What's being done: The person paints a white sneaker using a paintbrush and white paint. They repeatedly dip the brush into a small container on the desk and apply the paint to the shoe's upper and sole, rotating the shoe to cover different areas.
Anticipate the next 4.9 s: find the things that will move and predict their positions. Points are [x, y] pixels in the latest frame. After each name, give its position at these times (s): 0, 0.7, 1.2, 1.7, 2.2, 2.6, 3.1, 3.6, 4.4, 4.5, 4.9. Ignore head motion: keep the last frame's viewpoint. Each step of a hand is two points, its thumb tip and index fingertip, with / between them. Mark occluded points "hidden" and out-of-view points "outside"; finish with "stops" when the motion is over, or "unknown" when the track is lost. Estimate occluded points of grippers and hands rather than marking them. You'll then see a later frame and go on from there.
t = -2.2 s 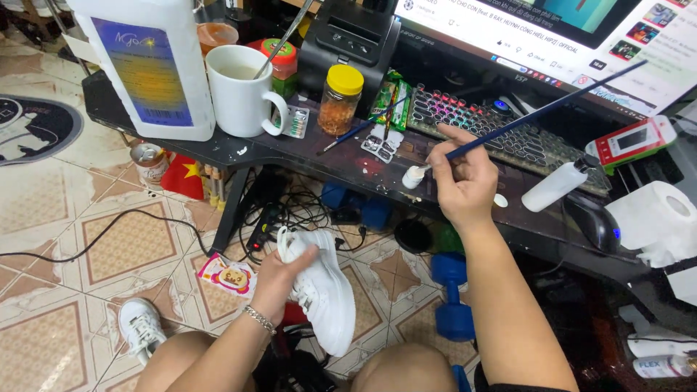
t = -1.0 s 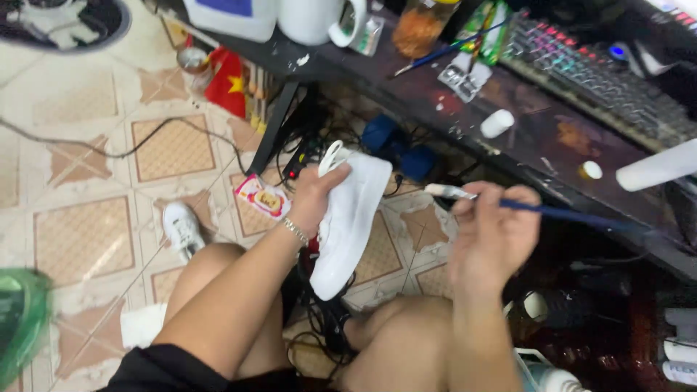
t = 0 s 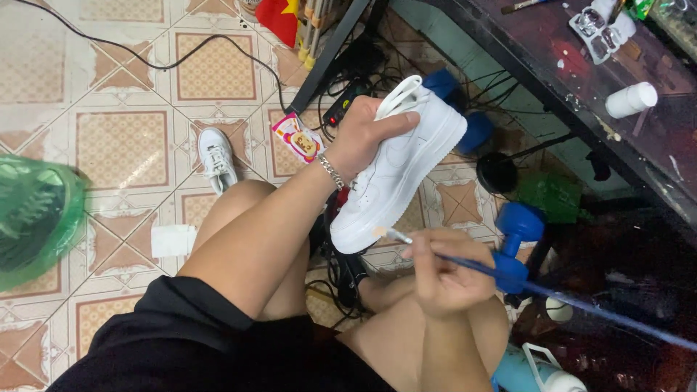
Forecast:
white sneaker: [396, 170] [398, 166] [397, 164] [394, 164] [398, 169] [398, 176] [399, 178] [401, 180] [395, 186] [398, 187] [396, 193]
long blue-handled paintbrush: [536, 289] [536, 293] [538, 297] [528, 298] [541, 288] [548, 268] [527, 312] [521, 306] [550, 269] [548, 291] [564, 285]
left hand: [416, 119]/[399, 135] [411, 115]/[398, 131] [408, 114]/[393, 131] [406, 113]/[392, 130] [411, 120]/[395, 136] [414, 127]/[398, 142] [415, 130]/[401, 144] [424, 133]/[387, 146] [418, 135]/[402, 151] [419, 136]/[403, 152] [422, 142]/[404, 158]
right hand: [416, 232]/[429, 248] [429, 229]/[442, 245] [434, 226]/[448, 247] [402, 241]/[420, 259] [434, 221]/[446, 238] [450, 209]/[458, 228] [419, 227]/[426, 249] [431, 226]/[439, 240] [438, 214]/[442, 237] [446, 214]/[446, 233] [453, 202]/[455, 221]

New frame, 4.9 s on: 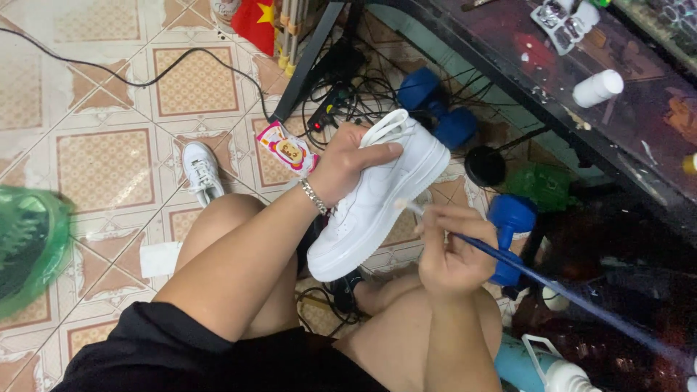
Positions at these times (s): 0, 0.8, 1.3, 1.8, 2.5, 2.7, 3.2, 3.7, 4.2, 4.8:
white sneaker: [377, 199] [392, 205] [399, 225] [393, 230] [386, 212] [386, 211] [383, 212] stops
long blue-handled paintbrush: [544, 282] outside outside outside [558, 260] [550, 259] [540, 278] [548, 264] [552, 295] [544, 294]
left hand: [399, 146]/[382, 164] [405, 190]/[379, 196] [412, 170]/[382, 200] [401, 162]/[364, 194] [409, 145]/[404, 158] [410, 142]/[406, 156] [408, 140]/[405, 157] [405, 148]/[401, 167] [407, 151]/[404, 171] [403, 141]/[400, 165]
right hand: [431, 206]/[435, 225] outside [679, 54]/outside outside [463, 221]/[472, 234] [451, 218]/[460, 232] [413, 233]/[422, 249] [438, 211]/[445, 223] [450, 212]/[454, 230] [456, 206]/[458, 225]

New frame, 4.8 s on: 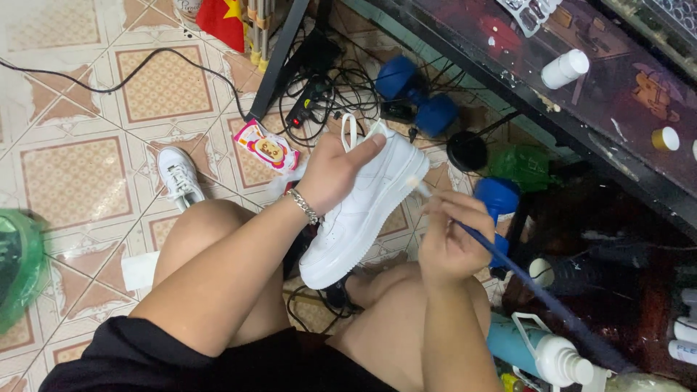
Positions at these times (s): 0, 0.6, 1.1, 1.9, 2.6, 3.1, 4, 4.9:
white sneaker: [363, 208] [368, 199] [369, 196] [365, 217] [366, 221] [367, 223] [359, 211] [358, 213]
long blue-handled paintbrush: [523, 277] [514, 283] [521, 271] outside outside outside [528, 264] [523, 247]
left hand: [378, 131]/[377, 155] [372, 133]/[370, 157] [366, 132]/[370, 152] [376, 149]/[349, 180] [374, 155]/[342, 185] [372, 158]/[372, 174] [368, 147]/[366, 160] [370, 149]/[367, 165]
right hand: [434, 195]/[436, 213] [399, 215]/[400, 224] [423, 197]/[431, 210] [693, 14]/outside [696, 13]/outside outside [435, 194]/[438, 211] [413, 197]/[421, 214]

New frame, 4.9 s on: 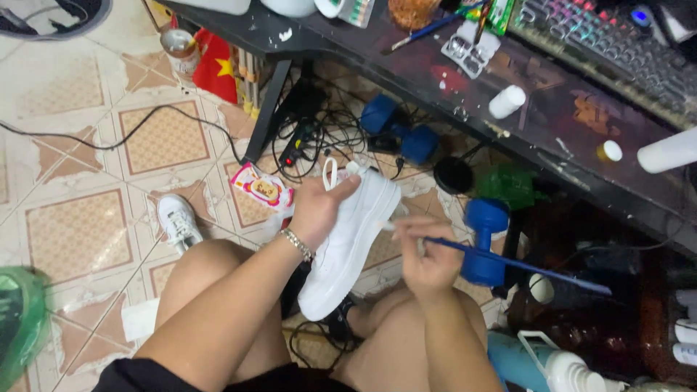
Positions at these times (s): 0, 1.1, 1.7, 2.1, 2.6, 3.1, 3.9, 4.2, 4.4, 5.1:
long blue-handled paintbrush: [498, 258] [483, 267] [502, 277] [509, 274] [506, 278] [503, 273] [506, 272] [503, 276] [498, 295] [534, 290]
left hand: [354, 181]/[353, 196] [353, 187]/[354, 197] [353, 162]/[353, 181] [355, 166]/[355, 183] [355, 169]/[356, 185] [357, 176]/[357, 193] [360, 188]/[358, 205] stops
right hand: [395, 221]/[403, 237] [399, 220]/[397, 236] [419, 216]/[423, 231] [420, 215]/[427, 230] [422, 214]/[428, 227] [405, 217]/[414, 231] [413, 210]/[420, 222] [409, 217]/[414, 231] [396, 231]/[402, 247] [453, 209]/[457, 227]

